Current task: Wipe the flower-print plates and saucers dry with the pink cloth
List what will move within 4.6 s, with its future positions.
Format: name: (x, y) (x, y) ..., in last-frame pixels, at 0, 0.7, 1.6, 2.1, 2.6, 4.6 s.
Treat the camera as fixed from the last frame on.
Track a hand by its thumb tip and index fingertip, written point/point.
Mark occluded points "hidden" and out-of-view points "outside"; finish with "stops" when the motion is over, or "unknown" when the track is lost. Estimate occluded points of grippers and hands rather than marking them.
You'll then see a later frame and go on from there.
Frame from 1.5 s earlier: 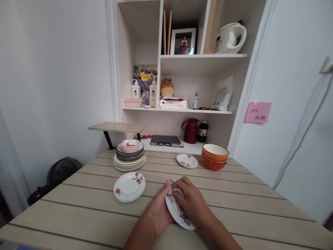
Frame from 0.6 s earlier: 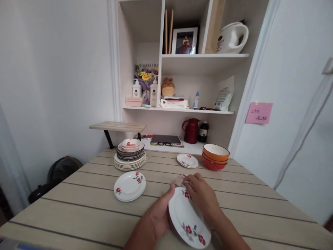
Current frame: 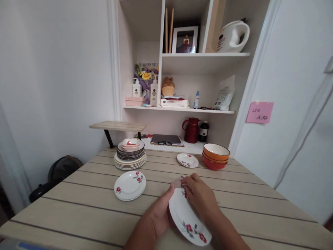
white flower-print plate: (189, 217) (189, 219) (179, 199) (166, 184) (169, 190) (189, 162)
pink cloth: (179, 183) (171, 181) (201, 197) (189, 197) hidden (184, 205)
left hand: (174, 184)/(188, 193) (178, 186)/(192, 197) (177, 189)/(178, 184) (165, 178)/(164, 173) (168, 178)/(169, 177) (175, 175)/(177, 175)
right hand: (187, 185)/(184, 186) (179, 185)/(176, 183) (192, 179)/(190, 177) (189, 174)/(184, 190) (180, 180)/(180, 187) (197, 163)/(196, 168)

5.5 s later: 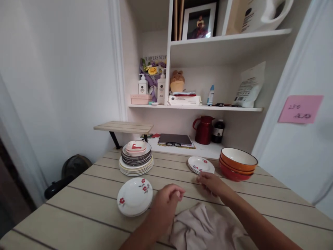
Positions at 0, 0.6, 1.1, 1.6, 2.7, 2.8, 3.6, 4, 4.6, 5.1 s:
white flower-print plate: (135, 196) (135, 196) (136, 196) (137, 197) (194, 179) (200, 177) (211, 178) (213, 178) (198, 192) (197, 197)
pink cloth: (206, 229) (206, 229) (206, 229) (206, 229) (206, 229) (206, 229) (179, 195) (175, 193) (174, 193) (184, 199)
left hand: (182, 194)/(186, 194) (126, 216)/(122, 191) (123, 218)/(123, 191) (121, 218)/(127, 194) (146, 198)/(151, 184) (164, 209)/(167, 194) (177, 187)/(176, 187) (171, 184)/(172, 181) (170, 185)/(169, 177) (165, 182)/(163, 173)
right hand: (197, 181)/(200, 182) (155, 188)/(155, 188) (151, 188)/(152, 187) unknown

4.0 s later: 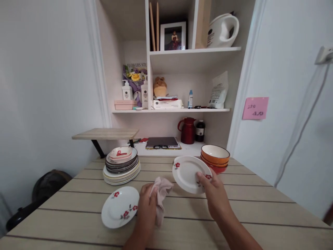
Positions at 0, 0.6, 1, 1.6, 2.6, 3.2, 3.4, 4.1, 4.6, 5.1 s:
white flower-print plate: (192, 174) (180, 190) (179, 195) (172, 189) (172, 191) (174, 192) (173, 193) (173, 196) stops
pink cloth: (161, 196) (159, 195) (168, 199) (169, 214) (169, 214) (170, 218) (169, 219) (169, 224) (164, 223) (170, 229)
left hand: (156, 187)/(158, 184) (154, 188)/(155, 180) (150, 185)/(148, 177) (165, 187)/(164, 187) (166, 191)/(166, 189) (167, 192)/(167, 193) (167, 195)/(167, 194) (166, 193)/(166, 193) (168, 197)/(168, 199) (171, 198)/(169, 198)
right hand: (198, 172)/(197, 168) (185, 183)/(183, 176) (178, 192)/(175, 186) (180, 184)/(176, 181) (178, 189)/(177, 179) (180, 188)/(177, 182) (179, 192)/(178, 190) (178, 194)/(173, 188) (179, 194)/(175, 187) (179, 196)/(177, 198)

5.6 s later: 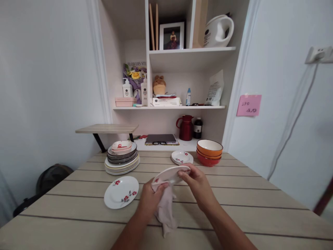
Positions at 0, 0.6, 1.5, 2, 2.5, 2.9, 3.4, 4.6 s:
white flower-print plate: (171, 176) (174, 178) (170, 179) (169, 183) (171, 179) (177, 179) (174, 184) (171, 184)
pink cloth: (165, 206) (163, 198) (164, 202) (162, 207) (164, 200) (164, 198) (165, 205) (160, 203)
left hand: (166, 183)/(166, 184) (163, 179)/(160, 177) (164, 182)/(159, 174) (162, 186)/(165, 188) (160, 178)/(154, 171) (155, 179)/(149, 165) (163, 181)/(164, 176) (164, 178)/(162, 179)
right hand: (179, 172)/(178, 169) (179, 172)/(177, 169) (175, 175)/(175, 176) (174, 181)/(171, 177) (177, 172)/(173, 169) (181, 171)/(179, 168) (178, 174)/(178, 172) (175, 175)/(173, 175)

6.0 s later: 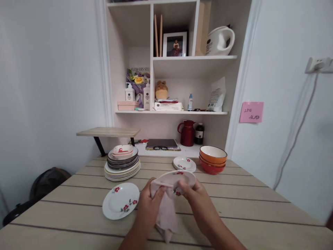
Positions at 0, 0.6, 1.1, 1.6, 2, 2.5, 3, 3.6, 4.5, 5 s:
white flower-print plate: (175, 183) (175, 193) (175, 182) (174, 193) (174, 188) (172, 185) (185, 178) (179, 189) (175, 192) (172, 193)
pink cloth: (165, 210) (163, 202) (167, 211) (167, 198) (162, 214) (163, 211) (156, 198) (162, 179) (162, 189) (155, 191)
left hand: (165, 187)/(164, 187) (160, 195)/(166, 190) (164, 188)/(165, 188) (160, 197)/(168, 191) (165, 192)/(164, 194) (164, 183)/(164, 184) (154, 179)/(153, 182) (161, 188)/(165, 180) (158, 184)/(158, 170) (164, 184)/(162, 178)
right hand: (180, 182)/(178, 177) (181, 189)/(175, 190) (180, 185)/(178, 178) (181, 190)/(174, 192) (175, 190)/(177, 192) (177, 185)/(174, 174) (191, 175)/(189, 168) (182, 182)/(179, 178) (180, 182)/(177, 175) (178, 185)/(174, 181)

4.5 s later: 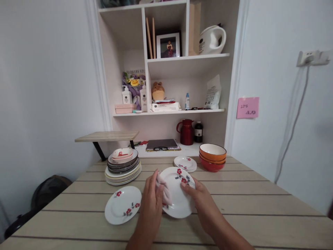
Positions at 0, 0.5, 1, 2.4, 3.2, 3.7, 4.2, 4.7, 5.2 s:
pink cloth: (163, 190) (157, 193) (163, 194) (162, 177) (160, 188) (162, 190) (159, 192) (159, 191) (166, 190)
left hand: (159, 186)/(158, 172) (165, 186)/(163, 180) (164, 195)/(169, 186) (165, 185)/(160, 179) (152, 183)/(160, 183) (166, 191)/(163, 185) (164, 184)/(161, 180) (163, 182)/(159, 178) (163, 194)/(169, 185)
right hand: (181, 183)/(178, 175) (179, 185)/(174, 182) (177, 191)/(170, 189) (179, 183)/(176, 175) (176, 189)/(172, 187) (178, 190)/(173, 188) (178, 185)/(174, 183) (181, 180)/(176, 173) (180, 188)/(174, 185)

